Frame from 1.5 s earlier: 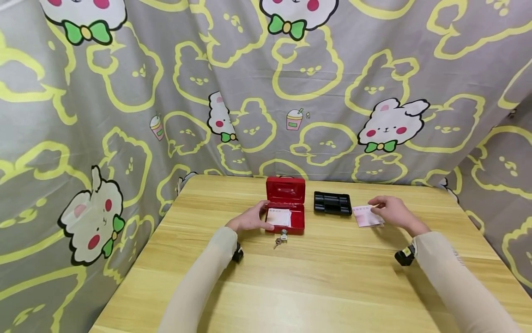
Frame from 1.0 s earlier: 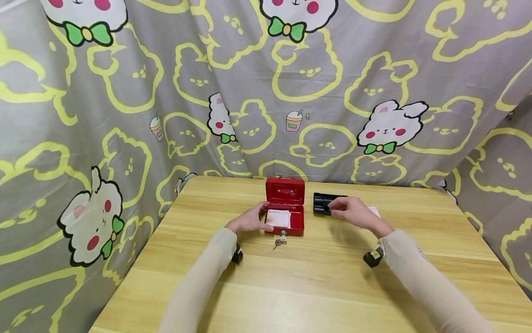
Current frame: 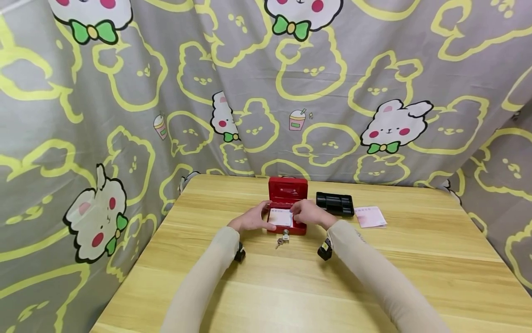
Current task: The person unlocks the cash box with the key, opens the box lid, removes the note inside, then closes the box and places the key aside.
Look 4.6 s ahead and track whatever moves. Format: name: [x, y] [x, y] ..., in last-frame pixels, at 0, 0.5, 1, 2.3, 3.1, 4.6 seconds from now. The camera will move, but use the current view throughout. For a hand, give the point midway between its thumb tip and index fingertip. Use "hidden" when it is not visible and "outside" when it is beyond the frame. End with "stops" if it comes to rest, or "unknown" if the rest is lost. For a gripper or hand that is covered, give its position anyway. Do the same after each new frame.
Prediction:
pale orange banknote: [280, 217] [280, 218] [280, 216] [278, 214] [282, 210] [335, 219]
right hand: [293, 217] [291, 217] [290, 214] [285, 215] [293, 211] [348, 223]

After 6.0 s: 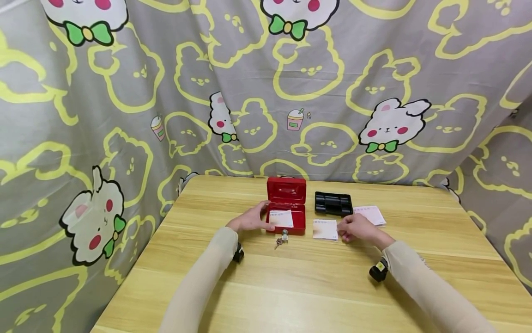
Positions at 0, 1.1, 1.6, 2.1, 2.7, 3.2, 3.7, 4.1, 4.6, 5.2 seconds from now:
pale orange banknote: [281, 218] [281, 218] [281, 218] [279, 217] [279, 217] [287, 209] [306, 203] [330, 209] [355, 222] [362, 234]
right hand: [339, 230] [294, 212] [291, 215] [287, 215] [287, 218] [297, 211] [316, 205] [341, 211] [367, 223] [375, 235]

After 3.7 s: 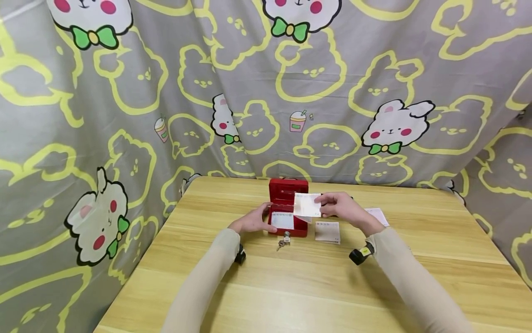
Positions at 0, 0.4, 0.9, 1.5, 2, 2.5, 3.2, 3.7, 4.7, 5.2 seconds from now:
pale orange banknote: [308, 204] [332, 211] [357, 224] [365, 236] stops
right hand: [318, 207] [343, 213] [370, 225] [378, 238] [376, 240] [375, 239] [361, 223] [316, 218] [292, 221] [290, 219]

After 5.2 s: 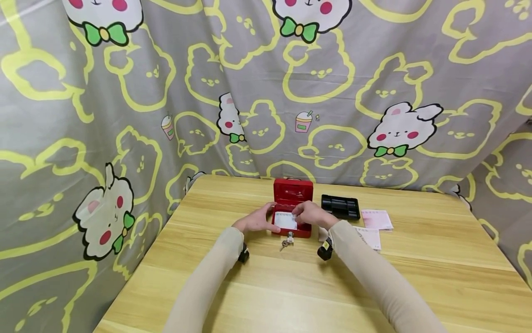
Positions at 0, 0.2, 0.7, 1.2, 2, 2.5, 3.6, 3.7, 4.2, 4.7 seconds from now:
pale blue banknote: [285, 220] [285, 220] [285, 222] [284, 222] [284, 222] [285, 220] [286, 219] [287, 218] [293, 212] [302, 210]
right hand: [294, 220] [294, 220] [294, 221] [293, 222] [292, 220] [292, 216] [291, 217] [293, 216] [299, 208] [306, 204]

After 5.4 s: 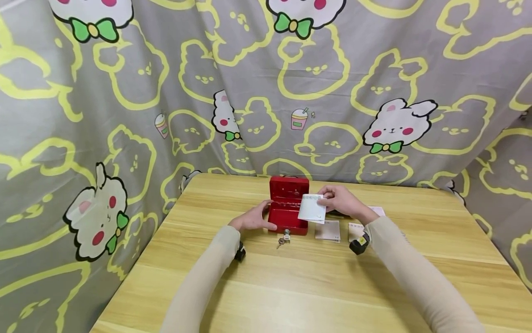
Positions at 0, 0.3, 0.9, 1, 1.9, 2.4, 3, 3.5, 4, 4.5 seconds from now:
pale blue banknote: [313, 208] [320, 210] [341, 215] [344, 218] [345, 257] [343, 259] stops
right hand: [318, 202] [326, 203] [349, 210] [351, 213] [351, 251] [347, 253] [349, 246] [346, 215] [340, 201] [336, 204]

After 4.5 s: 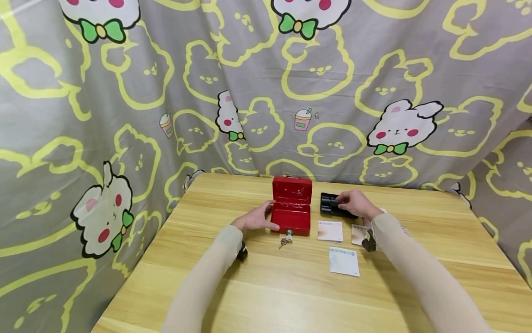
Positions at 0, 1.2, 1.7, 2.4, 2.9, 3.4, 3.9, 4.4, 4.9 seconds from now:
black plastic coin tray: [338, 205] [337, 206] [339, 202] [327, 202] [317, 209] [294, 212] [289, 214] stops
right hand: [339, 205] [337, 210] [340, 206] [326, 208] [317, 214] [296, 216] [288, 217] stops

